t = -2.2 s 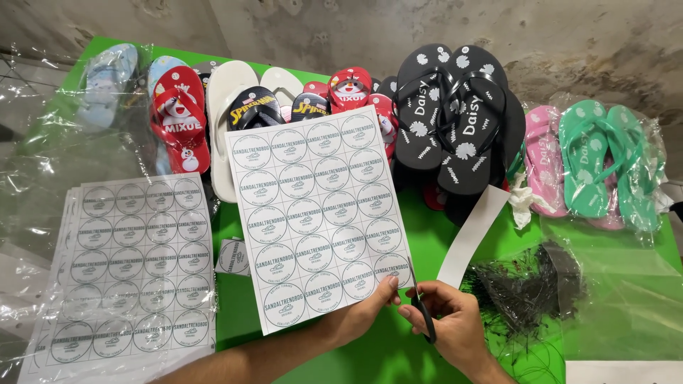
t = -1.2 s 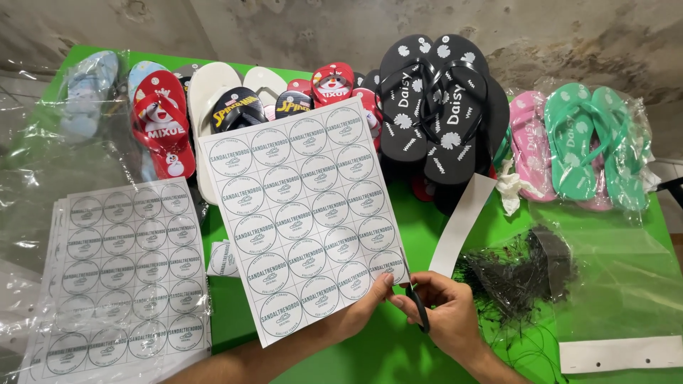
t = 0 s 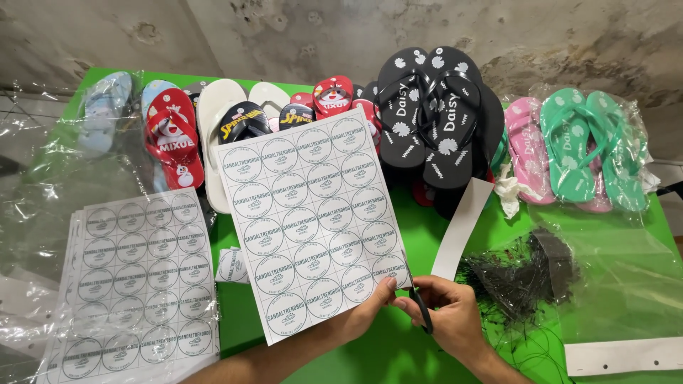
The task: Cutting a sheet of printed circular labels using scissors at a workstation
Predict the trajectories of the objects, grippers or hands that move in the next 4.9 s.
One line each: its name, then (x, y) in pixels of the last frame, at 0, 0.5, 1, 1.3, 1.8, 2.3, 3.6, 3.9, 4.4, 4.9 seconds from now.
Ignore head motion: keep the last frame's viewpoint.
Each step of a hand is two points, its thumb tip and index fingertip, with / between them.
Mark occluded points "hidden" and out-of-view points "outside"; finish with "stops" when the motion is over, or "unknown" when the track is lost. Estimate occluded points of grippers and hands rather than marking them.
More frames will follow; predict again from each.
white sheet of circular labels: (312, 221) (314, 223) (317, 224) (318, 225) (320, 225) (321, 227) (325, 228) stops
left hand: (392, 278)/(398, 270) (395, 280)/(402, 277) (398, 284)/(398, 295) (397, 284)/(402, 287) (399, 286)/(404, 289) (399, 289)/(392, 311) (401, 293)/(403, 300) (403, 293)/(408, 312) (405, 295)/(410, 316) (405, 296)/(412, 318)

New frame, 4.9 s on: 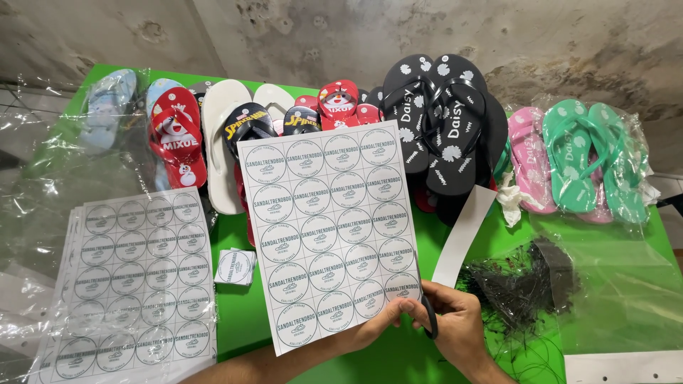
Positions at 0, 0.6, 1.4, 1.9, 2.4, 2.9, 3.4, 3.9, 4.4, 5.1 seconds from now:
right hand: (405, 305)/(404, 284) (406, 306)/(409, 287) (405, 307)/(419, 283) (407, 308)/(412, 288) stops

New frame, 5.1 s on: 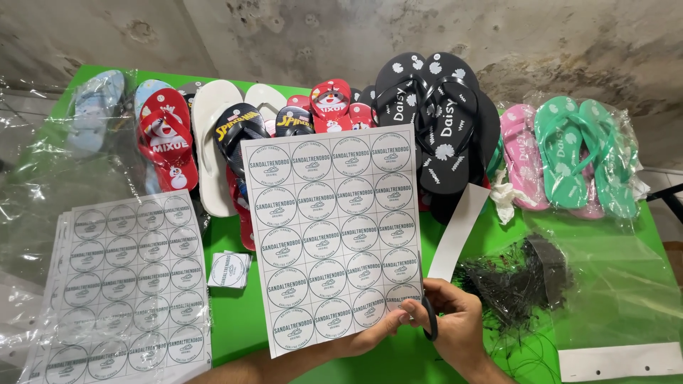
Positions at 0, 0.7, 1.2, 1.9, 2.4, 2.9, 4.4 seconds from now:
white sheet of circular labels: (335, 236) (337, 237) (339, 238) (340, 239) (343, 239) (345, 240) (349, 242)
left hand: (406, 314)/(411, 316) (407, 316)/(411, 314) (406, 318)/(410, 311) (407, 320)/(408, 315) (408, 322)/(412, 301) (409, 323)/(410, 308) (410, 323)/(417, 285)

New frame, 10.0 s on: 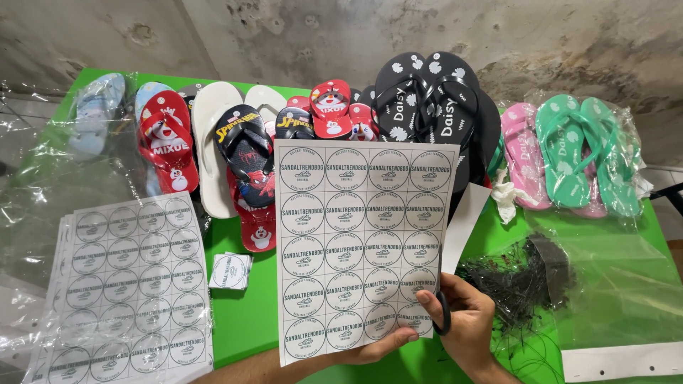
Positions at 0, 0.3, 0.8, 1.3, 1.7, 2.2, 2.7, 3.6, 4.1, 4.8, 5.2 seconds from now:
white sheet of circular labels: (362, 251) (362, 251) (362, 251) (364, 251) (365, 251) (366, 252) (367, 254) (365, 254) (365, 256) (353, 261) (350, 260)
left hand: (412, 334)/(417, 295) (412, 335)/(418, 297) (413, 337)/(419, 300) (412, 340)/(418, 302) (413, 337)/(421, 298) (413, 338)/(422, 299) (413, 338)/(426, 306) (415, 341)/(420, 300) (416, 337)/(410, 294) (421, 338)/(410, 317) (420, 337)/(403, 312)

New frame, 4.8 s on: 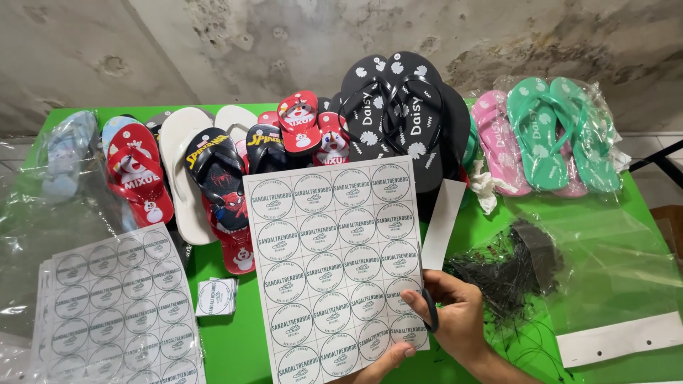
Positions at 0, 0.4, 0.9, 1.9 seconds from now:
left hand: (412, 344)/(401, 323) (410, 344)/(394, 318) (411, 344)/(397, 328) (412, 345)/(387, 307)

